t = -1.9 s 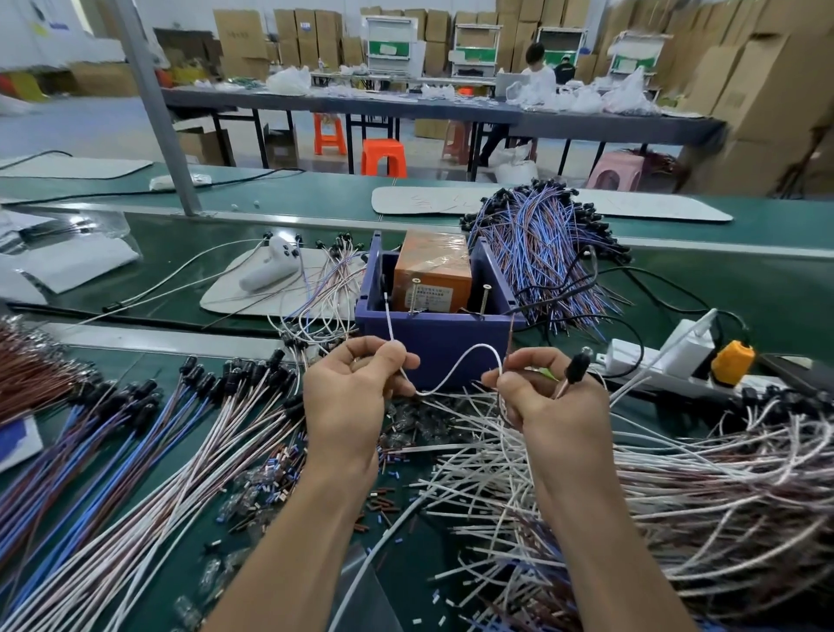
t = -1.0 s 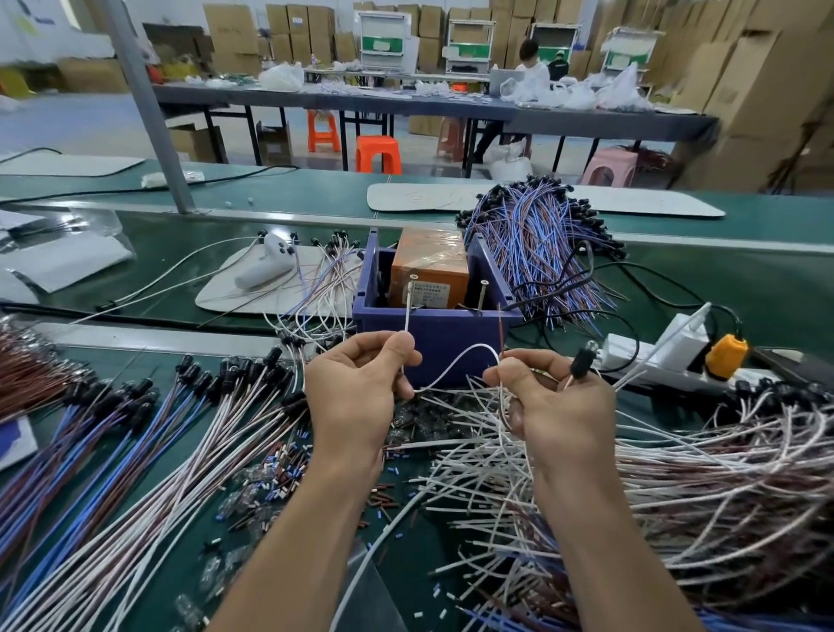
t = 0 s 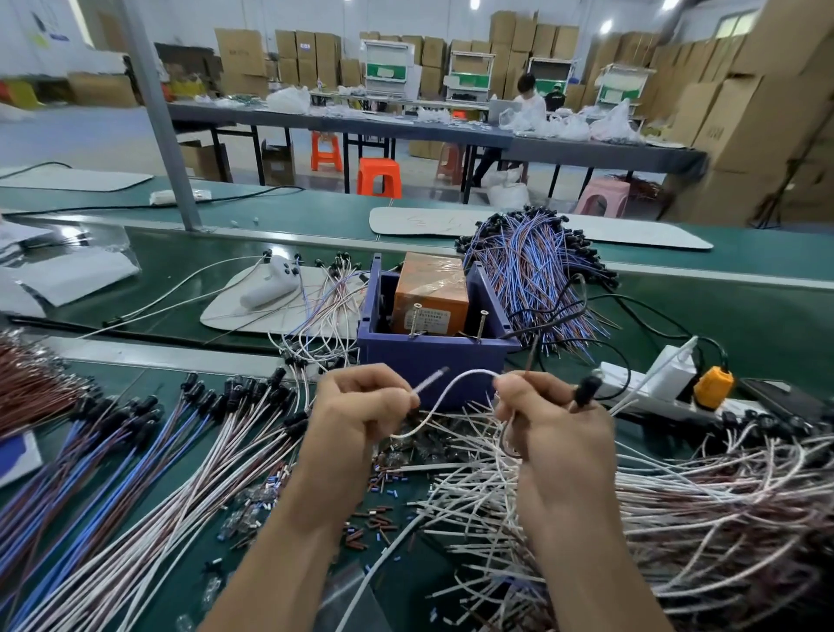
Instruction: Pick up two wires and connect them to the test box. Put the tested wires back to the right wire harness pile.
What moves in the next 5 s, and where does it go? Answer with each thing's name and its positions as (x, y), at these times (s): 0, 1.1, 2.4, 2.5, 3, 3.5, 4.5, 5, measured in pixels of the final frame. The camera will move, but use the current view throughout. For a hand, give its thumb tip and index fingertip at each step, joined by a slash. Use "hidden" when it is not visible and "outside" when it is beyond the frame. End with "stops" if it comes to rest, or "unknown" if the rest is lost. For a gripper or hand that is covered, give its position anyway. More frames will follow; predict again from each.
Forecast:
white and brown wire pair with black bulb socket: (482, 371) (471, 367) (666, 483) (674, 492) hidden hidden hidden hidden
white and brown wire pair with black bulb socket: hidden hidden hidden hidden hidden (280, 436) (405, 434) (407, 469)
left hand: (415, 414)/(413, 412) (405, 357)/(415, 366) (539, 455)/(509, 487) (550, 470)/(519, 484) (354, 428)/(332, 456) (261, 438)/(256, 433) (367, 464)/(370, 441) (402, 484)/(403, 470)
right hand: (493, 381)/(496, 381) (488, 379)/(480, 385) (828, 437)/(833, 435) outside (424, 476)/(424, 475) (307, 448)/(292, 426) (452, 386)/(441, 393) (432, 448)/(404, 450)

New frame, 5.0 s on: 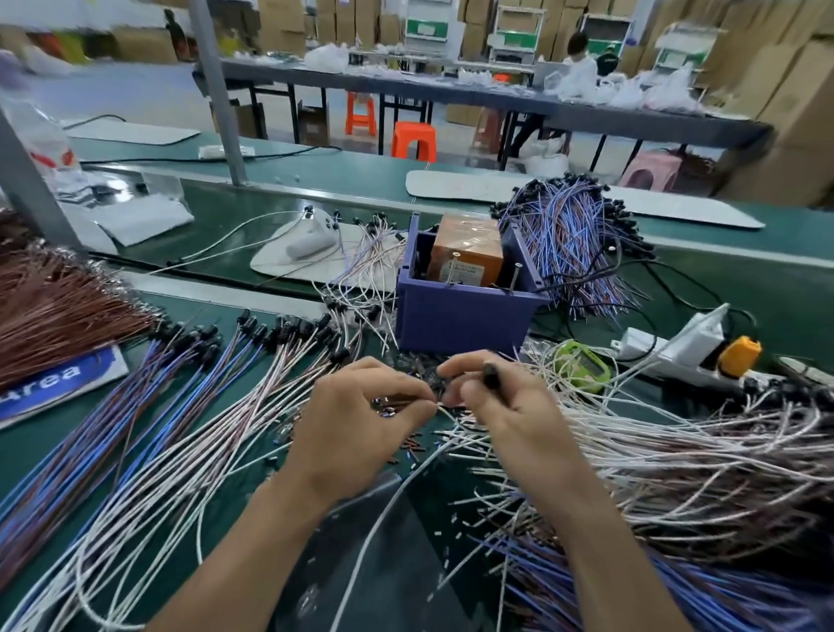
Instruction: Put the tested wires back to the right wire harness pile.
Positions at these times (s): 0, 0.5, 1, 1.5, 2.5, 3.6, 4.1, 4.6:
white and brown wire pair with black bulb socket: (439, 395) (456, 375) (525, 383) (509, 362) (524, 360) (471, 381) (473, 400) (433, 424)
left hand: (434, 408)/(436, 395) (432, 377)/(433, 365) (430, 405)/(432, 382) (391, 381)/(392, 362) (418, 391)/(423, 365) (439, 382)/(441, 386) (430, 369)/(430, 373) (424, 370)/(423, 384)
right hand: (463, 379)/(439, 377) (474, 371)/(447, 357) (488, 375)/(473, 377) (589, 353)/(574, 349) (595, 357)/(582, 354) (505, 363)/(473, 356) (437, 395)/(422, 430) (446, 389)/(438, 396)

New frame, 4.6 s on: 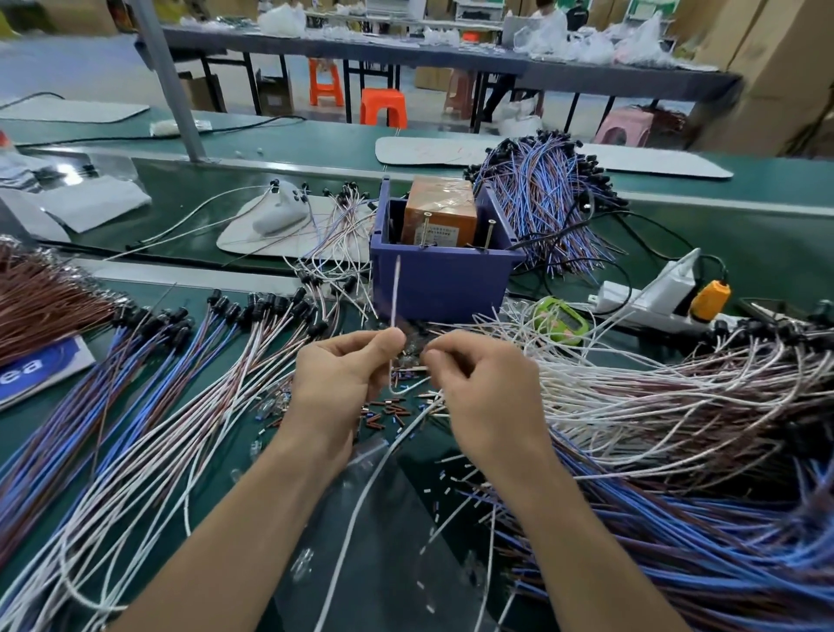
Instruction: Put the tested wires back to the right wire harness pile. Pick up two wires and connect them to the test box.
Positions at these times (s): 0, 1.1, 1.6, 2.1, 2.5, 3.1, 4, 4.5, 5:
white and brown wire pair with black bulb socket: (414, 386) (449, 373) (450, 377) (452, 383) (449, 372) (449, 375) (441, 340) (628, 359) hidden
left hand: (402, 333)/(402, 347) (409, 292)/(419, 302) (418, 292)/(428, 296) (424, 292)/(436, 295) (401, 285)/(414, 304) (392, 283)/(406, 297) (316, 263)/(320, 266) (521, 345)/(513, 366) (498, 350)/(484, 392)
right hand: (425, 350)/(418, 357) (526, 271)/(528, 277) (532, 272)/(536, 281) (529, 267)/(530, 280) (536, 270)/(538, 284) (524, 272)/(526, 283) (461, 365)/(471, 381) (713, 337)/(688, 335) (694, 392)/(632, 354)

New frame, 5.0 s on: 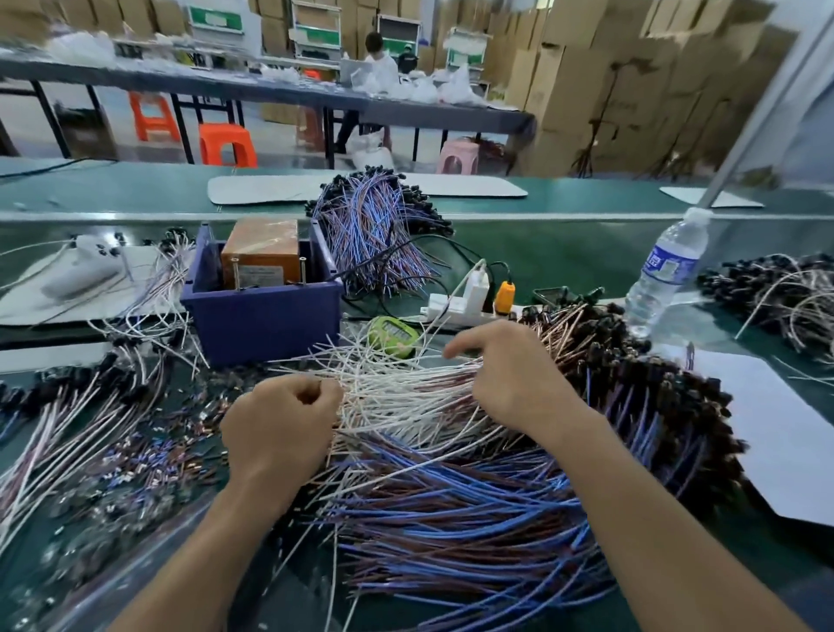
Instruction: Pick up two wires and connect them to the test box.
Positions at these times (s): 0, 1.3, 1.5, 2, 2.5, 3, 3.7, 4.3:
blue and brown wire pair with black bulb socket: hidden hidden hidden hidden (10, 468) (40, 439) (291, 406) (343, 394)
left hand: (327, 377)/(319, 419) outside outside (22, 452)/(46, 423) outside outside (240, 400)/(248, 406) (240, 381)/(239, 372)
right hand: (486, 376)/(440, 355) (21, 455)/outside (16, 467)/outside (109, 421)/(45, 440) (53, 396)/(40, 381) (129, 341)/(128, 299) (316, 306)/(298, 319) (327, 380)/(338, 410)

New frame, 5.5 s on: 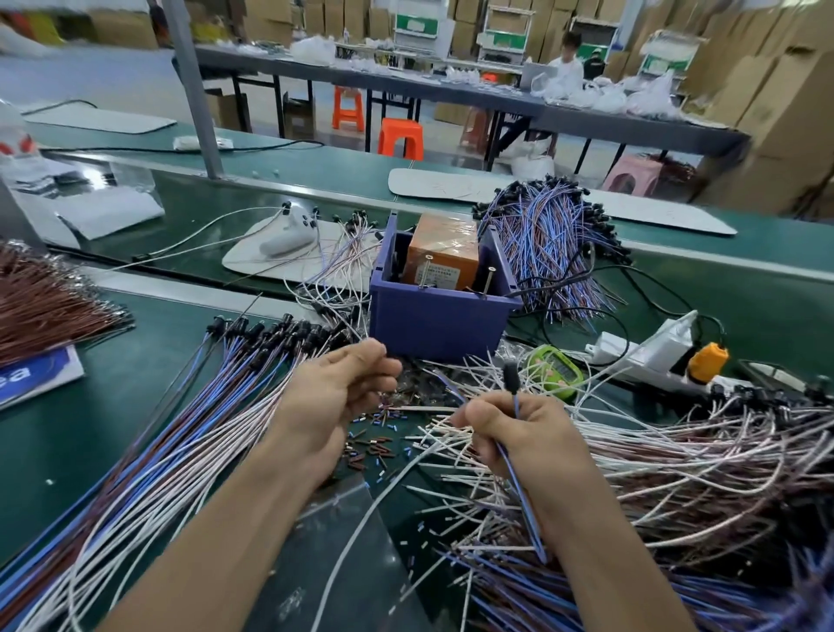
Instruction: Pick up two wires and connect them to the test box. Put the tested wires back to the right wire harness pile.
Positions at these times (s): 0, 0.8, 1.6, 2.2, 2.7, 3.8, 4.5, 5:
blue and brown wire pair with black bulb socket: (521, 502) (444, 504) (429, 446) (429, 450) (427, 449) (726, 612) hidden hidden
left hand: (380, 348)/(395, 360) (470, 406)/(457, 395) (409, 314)/(418, 322) (414, 318)/(417, 326) (409, 317)/(416, 328) (600, 531)/(586, 564) (563, 468)/(532, 500) (484, 351)/(457, 391)
right hand: (463, 408)/(453, 429) (448, 389)/(441, 425) (463, 341)/(446, 353) (467, 339)/(455, 349) (473, 341)/(457, 353) outside (647, 514)/(628, 496) (544, 464)/(532, 460)

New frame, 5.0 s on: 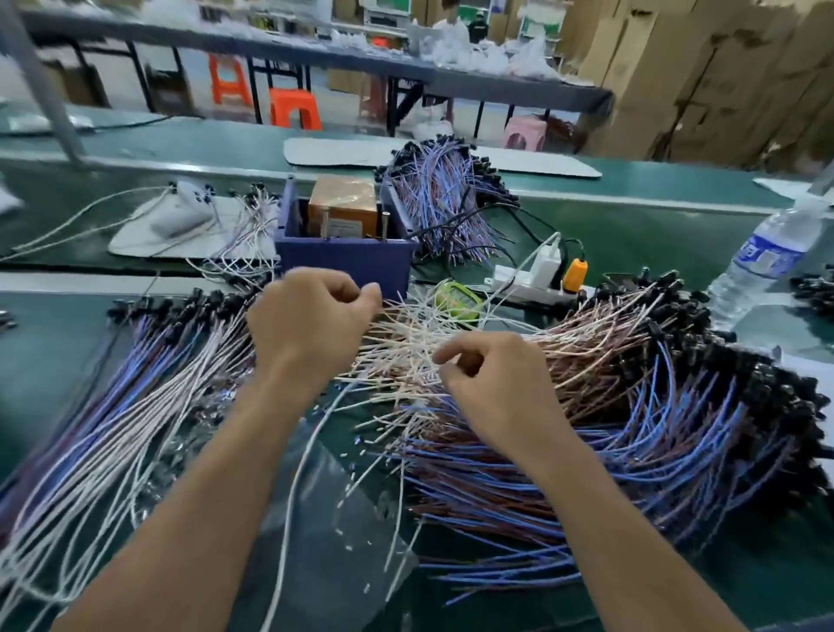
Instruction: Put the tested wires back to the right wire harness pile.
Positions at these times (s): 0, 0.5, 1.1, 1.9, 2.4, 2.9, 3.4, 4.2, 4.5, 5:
blue and brown wire pair with black bulb socket: hidden hidden (121, 312) (366, 341) (323, 350) (378, 310) (348, 325) (356, 314) (332, 335) (381, 362)
left hand: (378, 280)/(361, 318) (126, 323)/(126, 310) (93, 317)/(110, 324) (300, 353)/(304, 335) (334, 361)/(333, 343) (244, 333)/(241, 321) (267, 311)/(278, 310) (300, 313)/(303, 307) (306, 307)/(320, 313) (330, 290)/(339, 289)
right hand: (442, 365)/(432, 363) (201, 360)/(182, 369) (215, 366)/(182, 370) (417, 287)/(403, 299) (319, 341)/(325, 375) (390, 314)/(384, 327) (367, 328)/(366, 332) (372, 318)/(366, 327) (337, 344)/(345, 363) (387, 300)/(377, 317)

